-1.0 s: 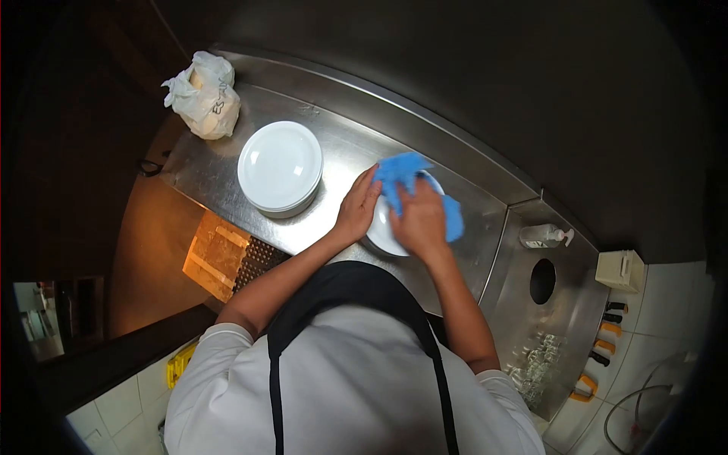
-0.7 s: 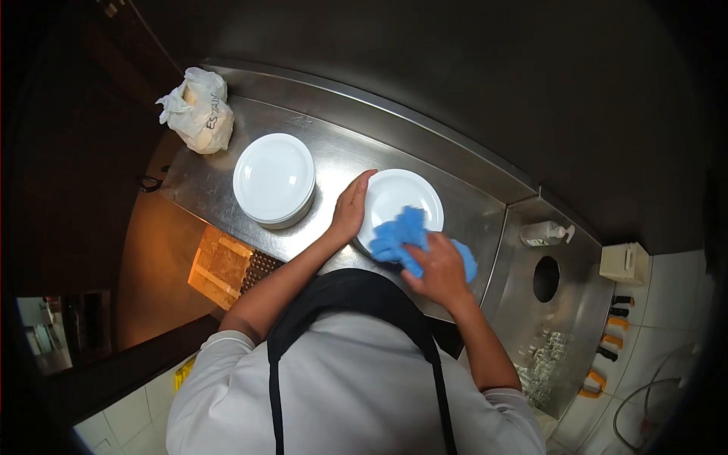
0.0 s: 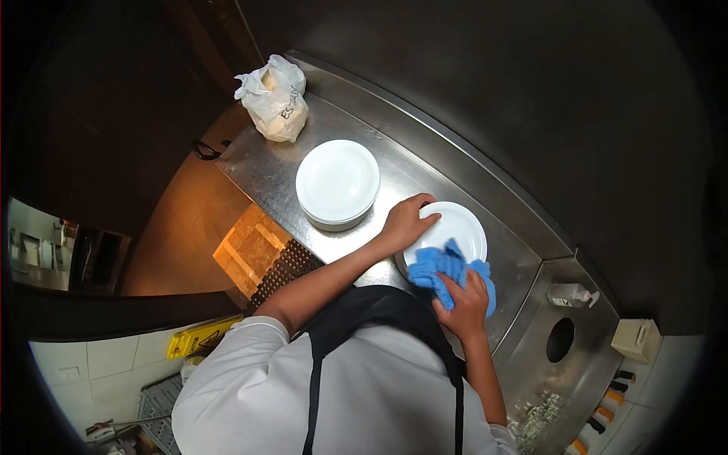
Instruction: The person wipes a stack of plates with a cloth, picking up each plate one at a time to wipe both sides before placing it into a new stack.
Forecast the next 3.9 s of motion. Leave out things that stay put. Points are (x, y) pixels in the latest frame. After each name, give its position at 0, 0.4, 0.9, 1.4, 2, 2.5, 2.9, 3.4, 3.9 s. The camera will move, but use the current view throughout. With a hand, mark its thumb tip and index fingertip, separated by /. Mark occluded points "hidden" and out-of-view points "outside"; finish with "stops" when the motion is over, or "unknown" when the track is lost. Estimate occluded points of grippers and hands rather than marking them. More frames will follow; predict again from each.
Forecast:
blue cloth: (448, 271) (465, 267) (468, 266) (474, 219) (484, 316) (406, 235) (465, 289) (489, 228) (418, 259)
white plate: (445, 242) (445, 247) (448, 243) (450, 286) (436, 270) (431, 285) (381, 211) (327, 179) (340, 180)
left hand: (437, 217)/(433, 208) (437, 216)/(435, 205) (446, 212)/(437, 201) (451, 250)/(448, 204) (430, 235)/(432, 232) (419, 258)/(418, 193) (350, 185)/(352, 182) (299, 169)/(296, 167) (301, 173)/(290, 161)
right hand: (440, 298)/(442, 274) (450, 287)/(459, 268) (456, 284)/(466, 267) (487, 262)/(462, 247) (495, 311)/(471, 293) (438, 272)/(419, 266) (495, 286)/(473, 269) (475, 239)/(493, 226) (414, 290)/(414, 260)

